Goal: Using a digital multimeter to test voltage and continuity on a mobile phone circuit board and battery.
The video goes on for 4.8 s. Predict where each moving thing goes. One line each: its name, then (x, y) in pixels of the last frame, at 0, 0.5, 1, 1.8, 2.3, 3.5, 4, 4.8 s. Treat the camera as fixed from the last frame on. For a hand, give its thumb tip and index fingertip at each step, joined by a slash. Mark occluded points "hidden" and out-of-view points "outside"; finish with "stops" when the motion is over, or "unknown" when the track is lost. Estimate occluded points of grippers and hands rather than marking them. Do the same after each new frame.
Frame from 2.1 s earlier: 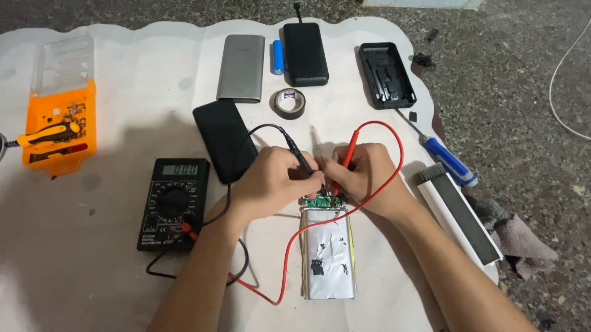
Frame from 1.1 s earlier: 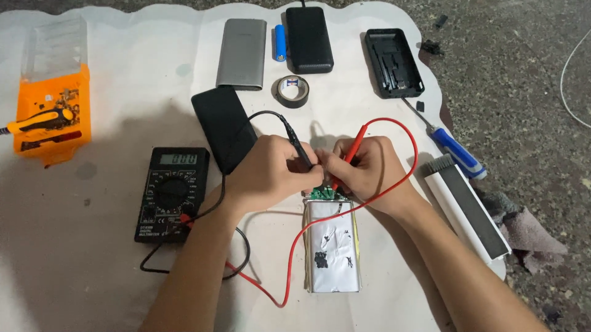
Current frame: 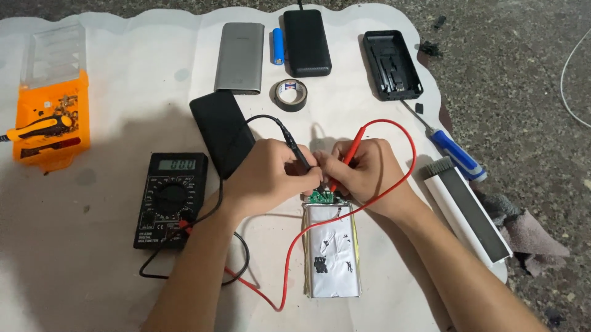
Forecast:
right hand: (315, 159)/(328, 183) (324, 154)/(337, 181) stops

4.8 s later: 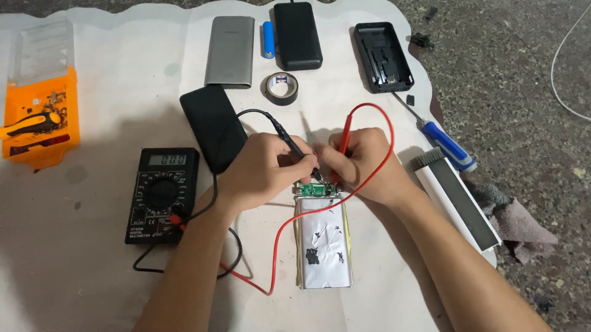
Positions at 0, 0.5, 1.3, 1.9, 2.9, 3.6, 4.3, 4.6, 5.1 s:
black multimeter probe: (293, 146) (293, 146) (296, 147) (296, 148) (301, 149) (307, 152) stops
red multimeter probe: (344, 140) (358, 133) (349, 140) stops
left hand: (317, 160)/(310, 176) (317, 160)/(313, 176) (316, 162)/(311, 180) (317, 164)/(311, 184) (323, 163)/(318, 181) (325, 170)/(321, 184) stops
right hand: (317, 152)/(329, 178) (332, 133)/(340, 163) (315, 149)/(327, 173) (317, 149)/(331, 174) (318, 143)/(332, 171) (327, 140)/(336, 171) (326, 146)/(336, 176) stops

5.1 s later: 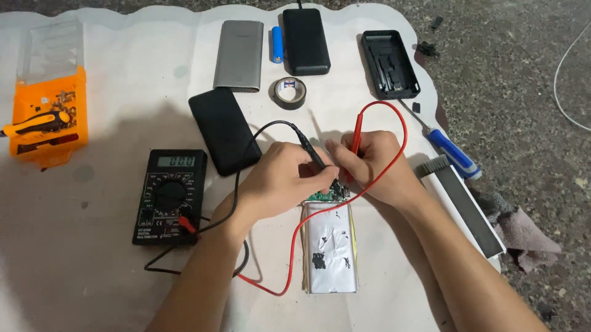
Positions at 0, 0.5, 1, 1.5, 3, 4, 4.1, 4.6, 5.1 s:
black multimeter probe: (312, 153) (312, 154) (313, 153) (312, 153) (271, 110) (245, 92) (243, 94) (246, 102) (263, 105)
red multimeter probe: (356, 142) (355, 142) (355, 143) (354, 142) (409, 209) (406, 166) (392, 154) (375, 194) (394, 180)
silver battery with green circuit board: (330, 243) (330, 243) (330, 243) (330, 243) (330, 243) (344, 141) (328, 136) (333, 165) (331, 147)
left hand: (331, 173)/(326, 190) (330, 173)/(325, 190) (331, 171)/(325, 190) (331, 170)/(325, 189) (281, 98)/(299, 104) (247, 78)/(272, 88) (241, 75)/(269, 86) (261, 93)/(277, 101) (305, 102)/(305, 116)
right hand: (332, 151)/(342, 176) (332, 151)/(340, 176) (332, 151)/(339, 175) (330, 151)/(340, 176) (373, 184)/(368, 204) (334, 153)/(386, 163) (328, 148)/(374, 155) (331, 177)/(362, 181) (337, 164)/(377, 180)

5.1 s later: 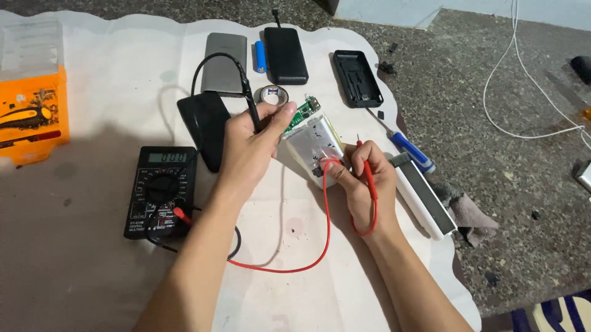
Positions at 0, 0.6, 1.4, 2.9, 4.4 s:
black multimeter probe: (252, 109) (283, 128) (268, 123) (267, 125) (284, 136)
red multimeter probe: (368, 173) (379, 169) (436, 166) (455, 162) (448, 157)
silver battery with green circuit board: (315, 145) (326, 130) (311, 128) (313, 129) (327, 156)
blue-handled screwdriver: (407, 147) (407, 147) (408, 139) (403, 132) (388, 138)
left hand: (290, 107)/(290, 120) (330, 145)/(311, 155) (307, 130)/(269, 151) (307, 135)/(267, 154) (317, 153)/(296, 173)
right hand: (319, 162)/(354, 174) (333, 154)/(361, 171) (413, 147)/(410, 136) (419, 138)/(414, 137) (403, 146)/(409, 143)

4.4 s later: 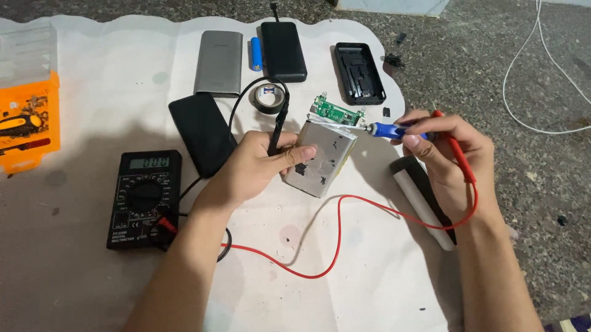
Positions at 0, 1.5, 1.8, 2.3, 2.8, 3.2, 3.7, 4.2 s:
red multimeter probe: (457, 152) (454, 152) (457, 150) (464, 150) (468, 149) (460, 156) (464, 166) (479, 161)
blue-handled screwdriver: (390, 132) (389, 134) (390, 132) (394, 131) (396, 129) (391, 135) (394, 139) (404, 133)
left hand: (313, 149)/(291, 171) (312, 147)/(285, 169) (311, 148)/(287, 170) (311, 150)/(290, 169) (311, 149)/(280, 168) stops
right hand: (406, 140)/(412, 136) (403, 143)/(411, 140) (406, 141)/(414, 138) (416, 140)/(420, 146) (416, 139)/(422, 147) (409, 146)/(413, 152) (412, 152)/(413, 157) (433, 144)/(432, 152)

